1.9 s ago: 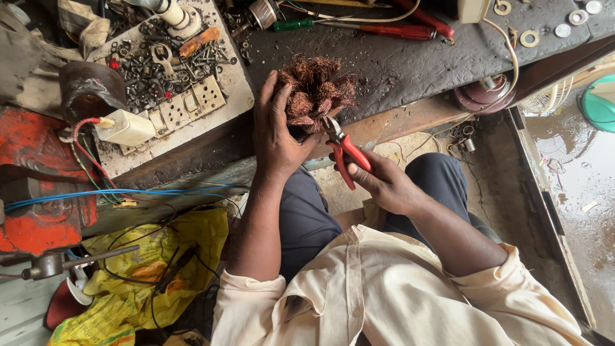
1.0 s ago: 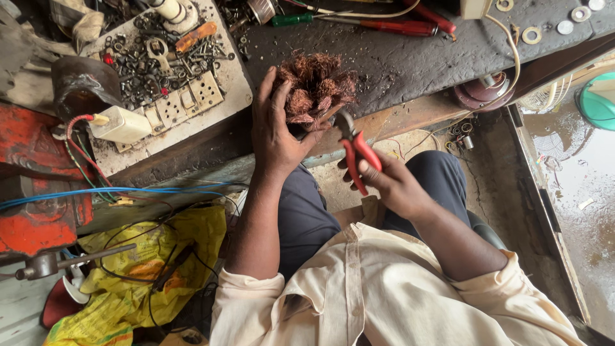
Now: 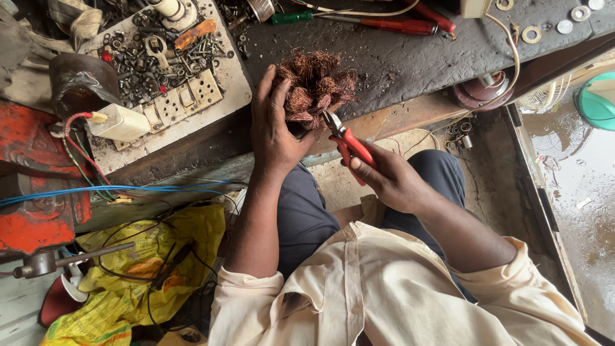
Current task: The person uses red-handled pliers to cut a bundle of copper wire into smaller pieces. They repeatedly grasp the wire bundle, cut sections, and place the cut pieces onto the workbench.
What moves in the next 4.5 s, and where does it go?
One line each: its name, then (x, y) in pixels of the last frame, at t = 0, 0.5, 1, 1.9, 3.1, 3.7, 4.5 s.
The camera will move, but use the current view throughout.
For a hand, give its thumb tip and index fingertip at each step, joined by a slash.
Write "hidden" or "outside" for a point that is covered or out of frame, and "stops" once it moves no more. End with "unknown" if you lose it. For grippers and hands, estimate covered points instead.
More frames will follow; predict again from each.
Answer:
red-handled pliers: (346, 142) (349, 139) (349, 138) (349, 138) (345, 138) (354, 161) (349, 149)
copper wire bundle: (313, 86) (316, 86) (316, 88) (323, 93) (322, 95) (322, 113) (325, 106)
left hand: (327, 124)/(286, 78) (329, 124)/(286, 79) (330, 126)/(287, 80) (355, 57)/(316, 60) (347, 62)/(313, 71) (358, 85)/(324, 84) (352, 72)/(321, 81)
right hand: (352, 166)/(345, 148) (356, 156)/(342, 146) (347, 162)/(344, 152) (345, 165)/(347, 148) (338, 151)/(342, 139) (346, 173)/(348, 158) (339, 147)/(341, 135)

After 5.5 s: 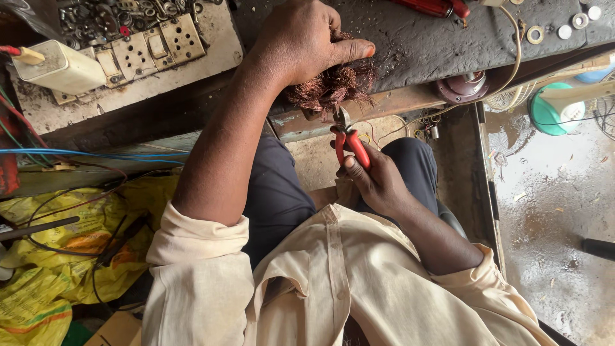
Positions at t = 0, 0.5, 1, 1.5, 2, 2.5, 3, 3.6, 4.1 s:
red-handled pliers: (346, 139) (352, 135) (346, 138) (341, 139) (332, 138) (341, 126) stops
left hand: (369, 54)/(321, 53) (369, 54)/(322, 52) (369, 55)/(325, 49) (366, 55)/(326, 44) (374, 60)/(333, 42) (370, 46)/(318, 46) (370, 43)/(322, 40) stops
right hand: (347, 162)/(342, 153) (354, 160)/(351, 157) (337, 162)/(332, 154) (328, 156)/(326, 141) (314, 141)/(318, 131) (335, 142)/(330, 125) (336, 142)/(330, 131) (338, 139)/(338, 136) (330, 149)/(330, 128)

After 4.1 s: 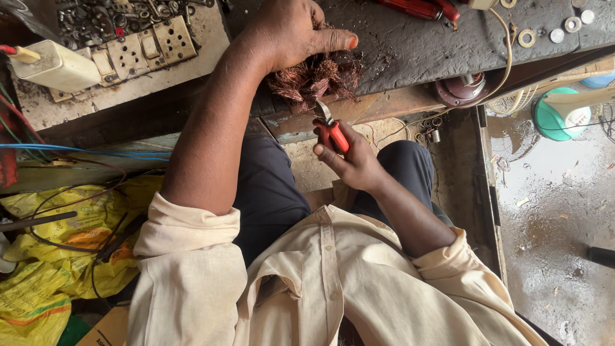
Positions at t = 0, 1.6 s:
red-handled pliers: (331, 129) (324, 144)
left hand: (355, 48)/(313, 42) (349, 25)/(317, 19)

